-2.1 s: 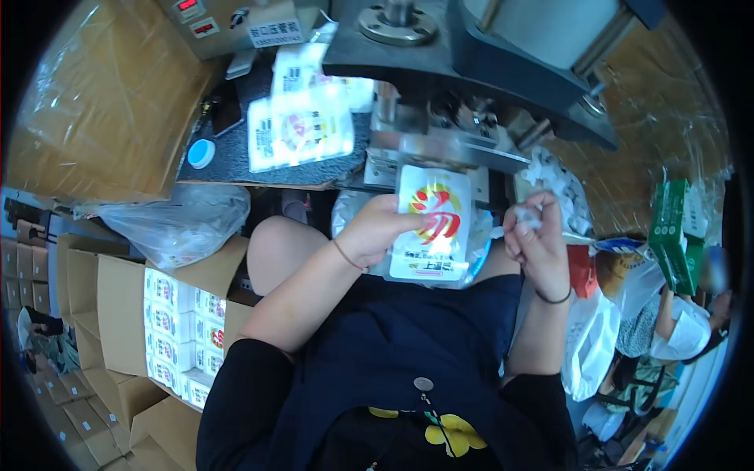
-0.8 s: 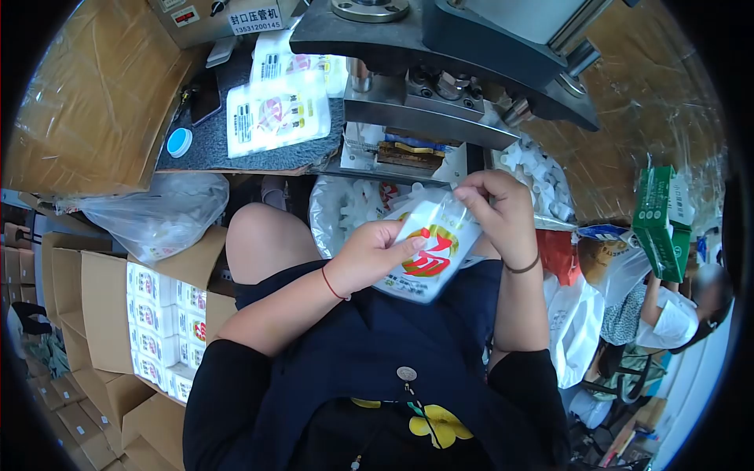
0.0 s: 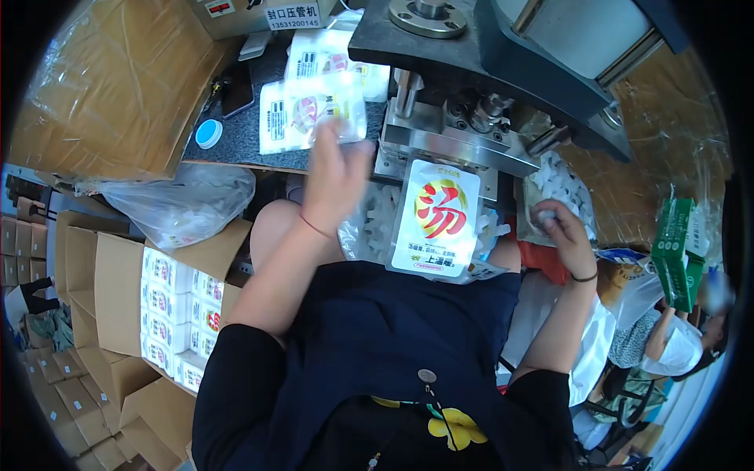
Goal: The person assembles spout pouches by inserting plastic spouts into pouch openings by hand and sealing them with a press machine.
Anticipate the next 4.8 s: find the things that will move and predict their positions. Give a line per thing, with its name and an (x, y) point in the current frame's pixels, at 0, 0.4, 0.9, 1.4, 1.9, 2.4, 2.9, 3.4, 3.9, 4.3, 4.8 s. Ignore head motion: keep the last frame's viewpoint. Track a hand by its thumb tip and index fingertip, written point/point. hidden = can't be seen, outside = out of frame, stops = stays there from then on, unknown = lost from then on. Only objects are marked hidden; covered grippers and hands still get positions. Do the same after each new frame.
white printed pouch: (311, 113) (351, 175) (452, 269) (437, 216) (434, 223) (398, 246) (369, 250) (401, 291) (490, 293) (553, 285) hidden
white plastic spout: (545, 217) (494, 220) (457, 216) hidden hidden hidden hidden hidden hidden hidden hidden
left hand: (364, 151)/(352, 126) (344, 185)/(349, 178) (445, 263)/(454, 262) (432, 217)/(441, 210) (427, 222)/(435, 220) (383, 256)/(395, 252) (351, 273)/(359, 268) (204, 188)/(204, 184) (213, 208)/(208, 209) (197, 197)/(199, 193) (255, 279)/(263, 271)
right hand: (545, 218)/(542, 209) (506, 215)/(502, 211) (486, 214)/(483, 207) (515, 240)/(520, 230) (518, 226)/(516, 199) (493, 179)/(499, 165) (468, 239)/(469, 223) (420, 298)/(419, 288) (486, 315)/(482, 322) (546, 296)/(540, 300) (599, 233)/(599, 228)

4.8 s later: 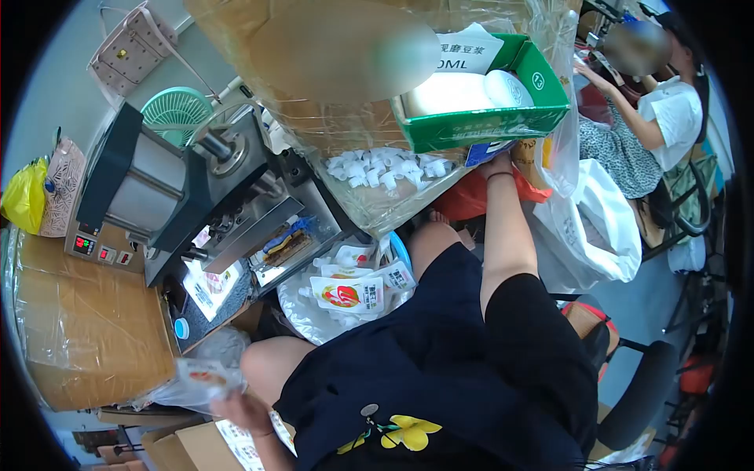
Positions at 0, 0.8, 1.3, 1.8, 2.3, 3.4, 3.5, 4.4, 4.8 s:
white printed pouch: (205, 380) (314, 295) (250, 320) (250, 320) (250, 320) (250, 320) (250, 320) hidden hidden
white printed pouch: (214, 286) (214, 286) (239, 312) (295, 335) (288, 333) (208, 328) (208, 328) (208, 328) hidden
white printed pouch: hidden hidden (201, 291) (201, 291) (201, 291) (211, 290) (229, 310) (323, 316) (296, 288)
white plastic spout: hidden (473, 243) (335, 299) (286, 289) (304, 270) hidden hidden hidden hidden
white plastic spout: hidden hidden hidden hidden hidden hidden (350, 202) (303, 276) hidden
left hand: (238, 394)/(240, 387) (320, 316)/(320, 312) (250, 315)/(244, 302) (305, 321)/(318, 317) (319, 318)/(331, 314) (232, 302)/(215, 289) (237, 314)/(226, 301) (322, 316)/(336, 309) (290, 293)/(296, 278)
right hand: (493, 136)/(487, 132) (464, 258)/(468, 242) (338, 302)/(332, 292) (280, 284)/(285, 278) (303, 276)/(304, 266) (358, 193)/(356, 182) (347, 209)/(346, 200) (297, 272)/(300, 265) (362, 198)/(361, 189)

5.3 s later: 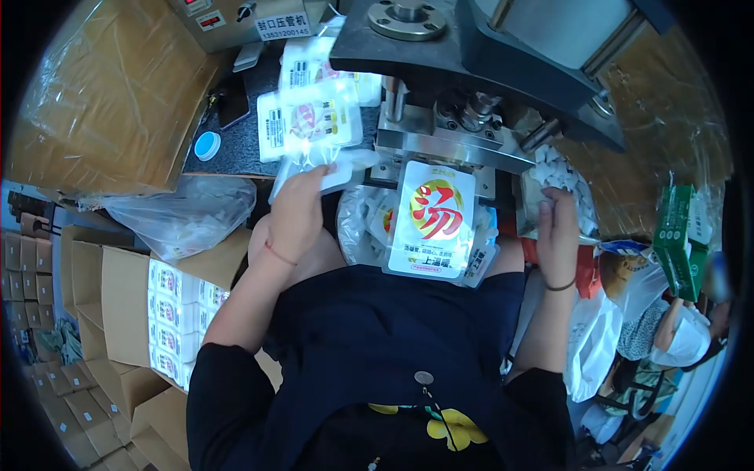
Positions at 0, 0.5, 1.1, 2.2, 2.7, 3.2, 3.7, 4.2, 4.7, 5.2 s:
white printed pouch: (322, 170) (450, 265) (450, 250) (465, 264) (465, 264) hidden hidden hidden hidden hidden
white printed pouch: (309, 118) (309, 118) (309, 118) (436, 249) (471, 283) (440, 222) (427, 228) (427, 228) hidden hidden
white printed pouch: hidden hidden hidden (309, 121) (309, 121) (309, 121) (371, 197) (454, 260) (445, 235) (446, 232)
white plastic spout: (547, 200) (482, 214) (470, 193) hidden hidden hidden hidden hidden hidden hidden
white plastic spout: hidden hidden hidden (460, 197) (492, 225) hidden hidden hidden hidden hidden
white plastic spout: hidden hidden hidden hidden hidden hidden hidden (477, 204) (453, 167) hidden
left hand: (330, 185)/(336, 169) (437, 256)/(441, 264) (442, 261)/(451, 248) (418, 245)/(417, 246) (450, 273)/(456, 272) (407, 195)/(402, 172) (353, 208)/(358, 196) (431, 256)/(430, 256) (432, 231)/(441, 226) (338, 169)/(334, 133)
right hand: (540, 205)/(541, 193) (483, 213)/(485, 205) (537, 211)/(538, 200) (472, 202)/(478, 193) (505, 218)/(503, 211) (546, 208)/(550, 198) (541, 211)/(541, 202) (483, 215)/(484, 199) (545, 191)/(551, 174) (538, 196)/(539, 178)

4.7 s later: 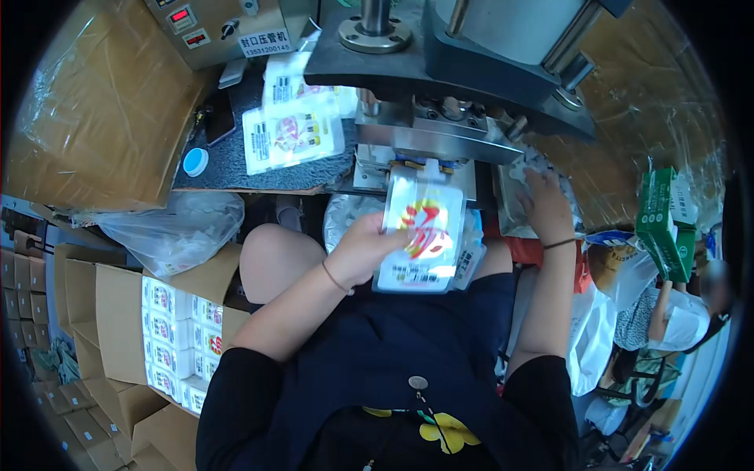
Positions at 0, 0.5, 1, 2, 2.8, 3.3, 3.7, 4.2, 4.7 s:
white printed pouch: (293, 134) (297, 140) (381, 230) (420, 223) (398, 244) (398, 244) (398, 244) (398, 244) hidden
white printed pouch: hidden hidden (291, 135) (291, 135) (409, 240) (440, 265) (332, 207) (310, 236) (397, 249)
white plastic spout: hidden hidden hidden (492, 213) (435, 196) (459, 217) hidden hidden hidden
left hand: (414, 234)/(423, 229) (321, 179)/(316, 145) (371, 235)/(367, 234) (407, 211)/(406, 200) (399, 247)/(400, 244) (433, 264)/(443, 259) (322, 200)/(332, 191) (297, 233)/(305, 221) (387, 254)/(384, 255)
right hand: (525, 189)/(530, 172) (518, 194)/(518, 176) (534, 195)/(536, 182) (493, 215)/(494, 202) (439, 209)/(445, 197) (465, 224)/(458, 212) (473, 252)/(468, 243) (379, 276)/(372, 270) (444, 247)/(454, 229)

